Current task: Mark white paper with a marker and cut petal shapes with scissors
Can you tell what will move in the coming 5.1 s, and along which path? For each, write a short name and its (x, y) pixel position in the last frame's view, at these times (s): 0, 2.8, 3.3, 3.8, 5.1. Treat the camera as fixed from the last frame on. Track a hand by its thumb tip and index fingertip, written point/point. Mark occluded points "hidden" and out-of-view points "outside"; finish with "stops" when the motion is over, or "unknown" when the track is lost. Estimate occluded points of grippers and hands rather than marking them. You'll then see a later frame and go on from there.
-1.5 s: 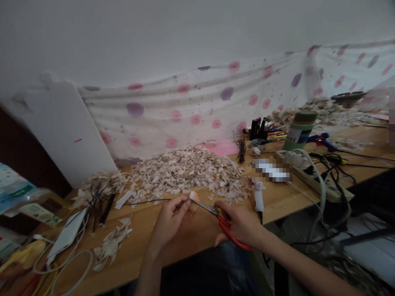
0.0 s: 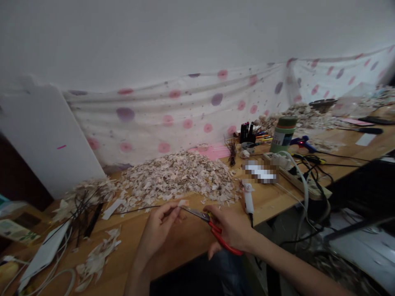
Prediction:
red-handled scissors: (212, 224) hidden (218, 210) (201, 228) (206, 240)
small white paper strip with orange marking: (183, 205) hidden (184, 181) (157, 200) (179, 210)

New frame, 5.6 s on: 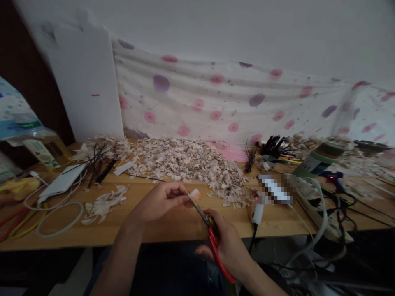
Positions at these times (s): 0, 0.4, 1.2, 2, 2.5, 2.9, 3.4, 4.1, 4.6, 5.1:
small white paper strip with orange marking: (194, 195) (193, 195) (194, 191) (192, 191) (189, 188) (183, 181) (192, 188) stops
left hand: (194, 198)/(191, 200) (191, 197)/(190, 200) (192, 197)/(193, 200) (191, 196)/(193, 201) (189, 191)/(191, 196) (182, 185)/(182, 191) (190, 193)/(193, 192) (193, 195)/(197, 193) (194, 196)/(198, 195) (191, 195)/(193, 198)
right hand: (192, 251)/(202, 214) (191, 251)/(202, 216) (193, 249)/(205, 213) (193, 256)/(205, 212) (192, 262)/(204, 210) (192, 268)/(202, 211) (193, 267)/(201, 213) (193, 258)/(203, 212) (193, 253)/(203, 213) (193, 252)/(206, 213)

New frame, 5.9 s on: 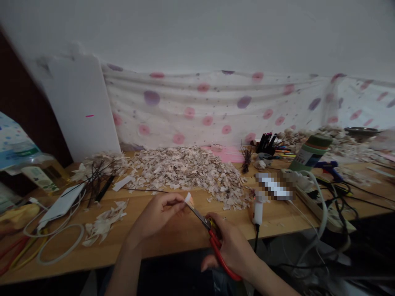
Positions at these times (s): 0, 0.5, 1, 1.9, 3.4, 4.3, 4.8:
left hand: (187, 204)/(190, 208) (182, 199)/(186, 198) (188, 201)/(191, 194) (187, 200)/(190, 193) (186, 199)/(189, 195) (188, 203)/(193, 194) (188, 202)/(192, 192)
right hand: (197, 275)/(204, 219) (197, 276)/(203, 217) (196, 264)/(204, 219) (197, 261)/(205, 222) (197, 271)/(203, 218) (198, 268)/(203, 219) (196, 261)/(203, 222)

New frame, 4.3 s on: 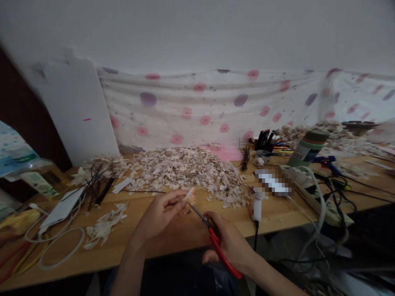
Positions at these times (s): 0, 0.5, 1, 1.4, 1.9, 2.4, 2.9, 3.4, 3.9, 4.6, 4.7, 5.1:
left hand: (186, 202)/(191, 194) (187, 202)/(191, 191) (186, 200)/(189, 194) (184, 201)/(186, 203) (184, 200)/(187, 203) (180, 197)/(184, 197) (182, 194)/(184, 192) (189, 197)/(191, 190) (189, 197)/(191, 190) (188, 198)/(190, 200) stops
right hand: (197, 266)/(202, 218) (196, 260)/(203, 220) (196, 260)/(203, 220) (196, 260)/(204, 222) (197, 269)/(203, 220) (198, 277)/(202, 215) (197, 273)/(202, 216) (197, 258)/(204, 216) (196, 252)/(204, 218) (197, 253)/(205, 220) (196, 255)/(205, 221) (197, 273)/(203, 218)

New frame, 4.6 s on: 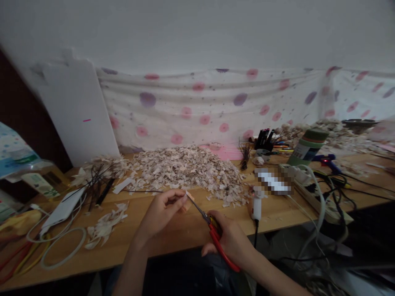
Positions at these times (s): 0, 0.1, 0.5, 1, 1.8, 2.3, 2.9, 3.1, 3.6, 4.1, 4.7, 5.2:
left hand: (188, 197)/(190, 199) (187, 197)/(190, 199) (186, 197)/(188, 201) (186, 195)/(189, 192) (187, 196)/(190, 191) (185, 197)/(188, 198) (183, 195)/(186, 197) (185, 196)/(188, 194) (185, 195)/(187, 193) (186, 196)/(189, 192) (184, 197)/(186, 191) (184, 198)/(187, 200)
right hand: (197, 252)/(205, 219) (197, 253)/(205, 220) (198, 271)/(203, 217) (198, 269)/(202, 216) (197, 250)/(205, 220) (197, 249)/(205, 220) (197, 269)/(202, 217) (197, 264)/(202, 217) (199, 271)/(202, 216) (196, 253)/(203, 218) (196, 253)/(205, 219) (198, 267)/(203, 220)

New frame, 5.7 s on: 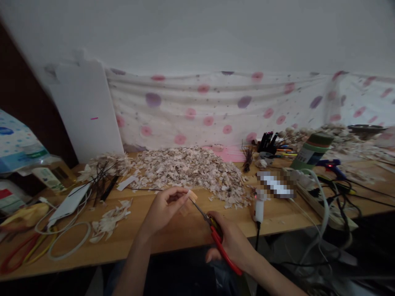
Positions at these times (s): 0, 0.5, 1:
right hand: (199, 264)/(204, 217) (199, 252)/(206, 220) (199, 247)/(206, 220)

